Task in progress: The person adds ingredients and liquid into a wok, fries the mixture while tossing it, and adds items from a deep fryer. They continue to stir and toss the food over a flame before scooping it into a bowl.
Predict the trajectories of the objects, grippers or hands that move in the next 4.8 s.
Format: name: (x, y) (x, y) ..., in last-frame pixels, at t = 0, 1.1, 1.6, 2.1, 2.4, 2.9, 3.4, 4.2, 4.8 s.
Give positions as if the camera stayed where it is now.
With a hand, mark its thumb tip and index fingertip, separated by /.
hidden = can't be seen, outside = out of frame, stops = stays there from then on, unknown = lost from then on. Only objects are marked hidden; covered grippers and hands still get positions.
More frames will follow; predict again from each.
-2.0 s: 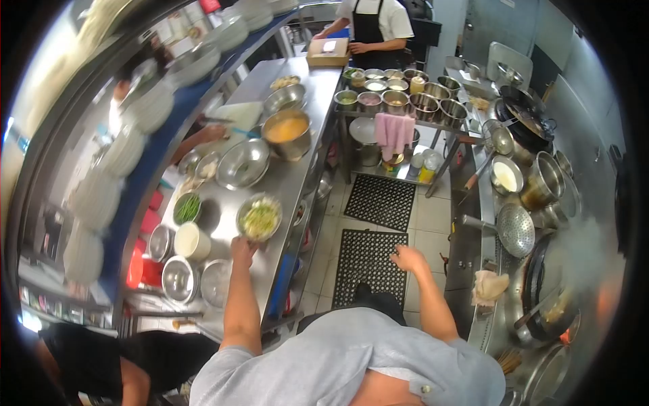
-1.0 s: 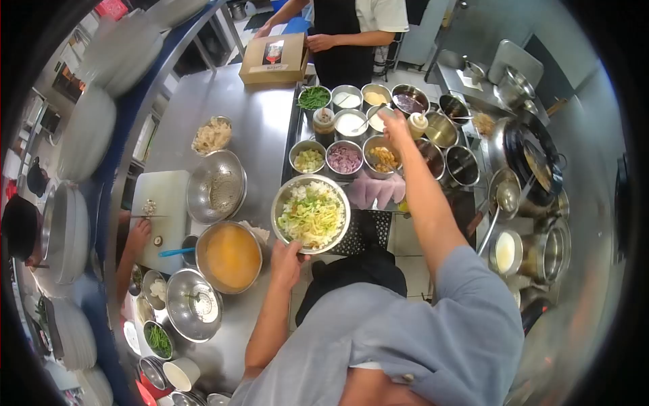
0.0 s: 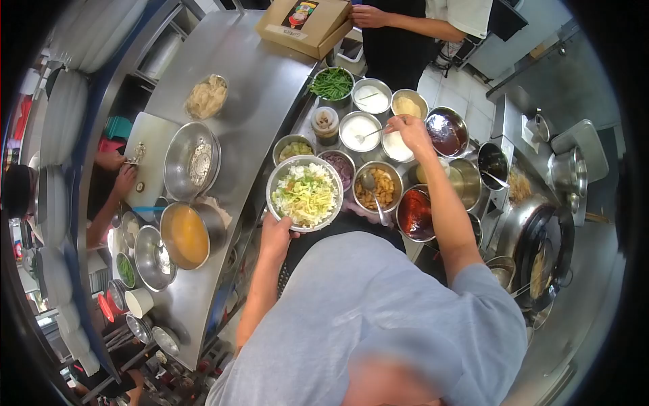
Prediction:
metal bowl of rice and chopped vegetables: (304, 193) (341, 173) (346, 168) (364, 154) (358, 161) (338, 173) (325, 179) (178, 327) (178, 327)
small metal seasoning spoon: (370, 134) (419, 107) (421, 105) (425, 104) (385, 96) (379, 95) hidden hidden hidden
left hand: (290, 220)/(291, 203) (328, 195)/(330, 179) (334, 189)/(333, 173) (349, 174)/(353, 161) (342, 184)/(344, 168) (324, 197)/(324, 182) (315, 211)/(312, 194) (196, 337)/(201, 329) outside/(274, 403)
right hand: (395, 119)/(392, 122) (434, 100)/(429, 101) (435, 99)/(430, 102) (456, 95)/(447, 99) (400, 85)/(397, 87) (414, 79)/(409, 80) (409, 98)/(408, 83) (223, 354)/(221, 358) (249, 385)/(250, 386)

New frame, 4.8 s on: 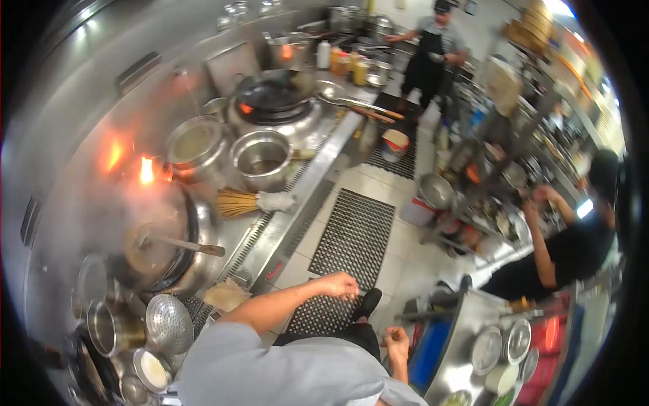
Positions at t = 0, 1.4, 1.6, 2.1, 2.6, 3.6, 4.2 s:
long steel ladle with wooden handle: (352, 103) (354, 96) (360, 72) (302, 77) (292, 128) (318, 85) (325, 65)
left hand: (355, 292)/(355, 294) (365, 228)/(363, 231) (400, 248)/(401, 251) (372, 225)/(373, 225) (417, 236)/(421, 237) (380, 177)/(380, 183) (321, 88)/(319, 87)
right hand: (386, 335)/(387, 330) (382, 108)/(379, 111) (380, 90)/(377, 87) (342, 83)/(333, 87) (314, 114)/(314, 115) (344, 73)/(339, 78) (343, 65)/(338, 68)

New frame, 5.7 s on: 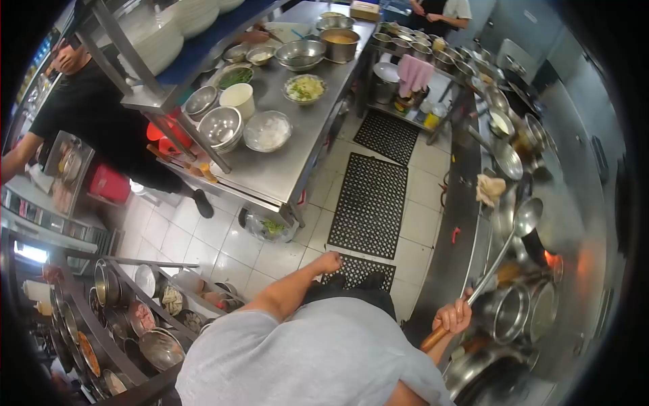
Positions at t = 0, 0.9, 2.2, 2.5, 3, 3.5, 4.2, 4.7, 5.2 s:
metal bowl of rice and chopped vegetables: (304, 89) (304, 89) (341, 74) (339, 69) (349, 76) (465, 163) (476, 357) (453, 370) (416, 373)
long steel ladle with wooden handle: (495, 264) (389, 31) (382, 23) (380, 28) (407, 55) (519, 165) outside outside outside
left hand: (340, 264)/(337, 263) (355, 112)/(356, 117) (348, 77)/(341, 78) (345, 72)/(339, 71) (349, 75)/(351, 76) (455, 157)/(460, 156) (479, 347)/(481, 347) (447, 374)/(453, 369) (404, 389)/(414, 379)
right hand: (467, 303)/(470, 288) (402, 47)/(397, 47) (402, 32)/(394, 32) (399, 35)/(390, 36) (413, 69)/(404, 67) (512, 198)/(505, 182) outside outside outside

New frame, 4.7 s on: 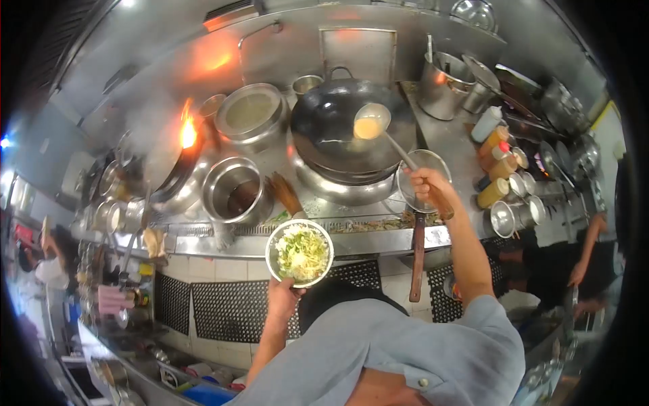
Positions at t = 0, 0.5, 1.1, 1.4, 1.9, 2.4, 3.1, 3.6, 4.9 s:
metal bowl of rice and chopped vegetables: (299, 253) (314, 296) (321, 304) (307, 324) (250, 375) outside outside hidden hidden
long steel ladle with wooden handle: (401, 152) (411, 156) (392, 165) (396, 172) (396, 172) hidden hidden hidden hidden
round fine-mesh skimmer: hidden hidden hidden hidden hidden hidden hidden (67, 221) (73, 176)
left hand: (292, 280)/(291, 265) (321, 323)/(313, 309) (329, 330)/(317, 319) (318, 348)/(306, 339) (267, 390)/(257, 387) outside (253, 374)/(256, 377) (147, 335)/(150, 336) (95, 259)/(100, 258)
right hand: (414, 174)/(408, 173) (421, 181)/(419, 177) (413, 195)/(411, 172) (357, 337)/(336, 333) (302, 299)/(295, 293) (292, 292)/(297, 291) (174, 310)/(176, 312) (114, 310)/(114, 310) (89, 178)/(90, 174)

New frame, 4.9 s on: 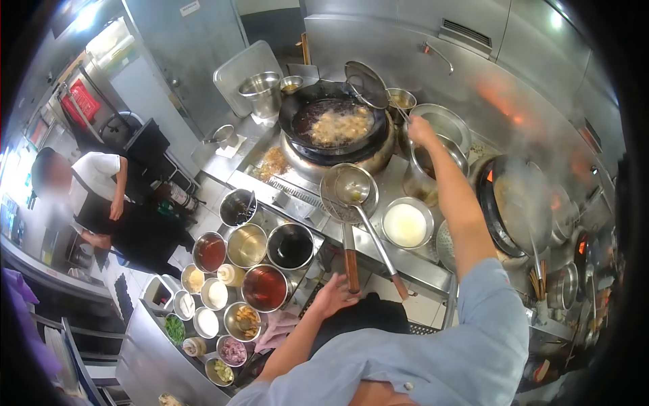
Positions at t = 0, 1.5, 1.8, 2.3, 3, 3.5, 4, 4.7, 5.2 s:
round fine-mesh skimmer: (367, 85) (394, 77) (388, 77) (338, 97) (363, 79) (321, 96) (386, 45) hidden hidden
wire spider strainer with wooden handle: (348, 198) (325, 118) (330, 134) (327, 137) (330, 136) stops
left hand: (339, 277)/(348, 278) (303, 162)/(297, 145) (305, 186)/(299, 163) (319, 203)/(310, 178) (326, 207)/(307, 189) (327, 210)/(308, 193) (312, 301)/(305, 293) (300, 375)/(300, 373) outside
right hand: (412, 127)/(409, 122) (428, 142)/(423, 137) (416, 130)/(413, 129) (355, 136)/(352, 137) (392, 123)/(391, 116) (354, 130)/(352, 129) (414, 98)/(411, 90) (418, 151)/(415, 145) (406, 258)/(393, 253)

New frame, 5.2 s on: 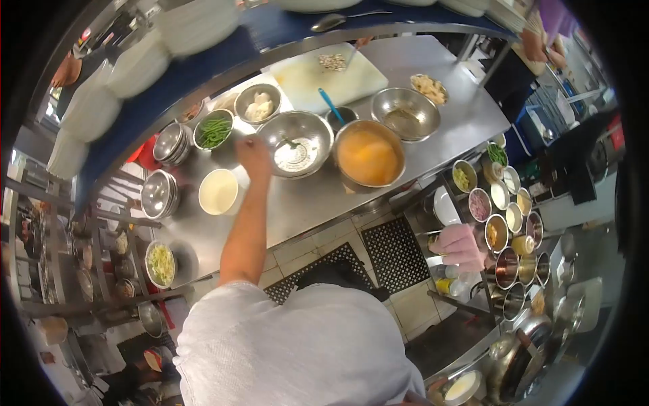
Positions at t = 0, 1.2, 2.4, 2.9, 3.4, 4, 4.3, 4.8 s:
small steel bowl for green beans: (214, 130) (478, 290) hidden (367, 382) (242, 284) (203, 234) (203, 234) hidden
left hand: (253, 138)/(253, 143) (460, 274)/(461, 268) unknown
right hand: (466, 382)/(471, 374) (483, 315)/(491, 301) unknown

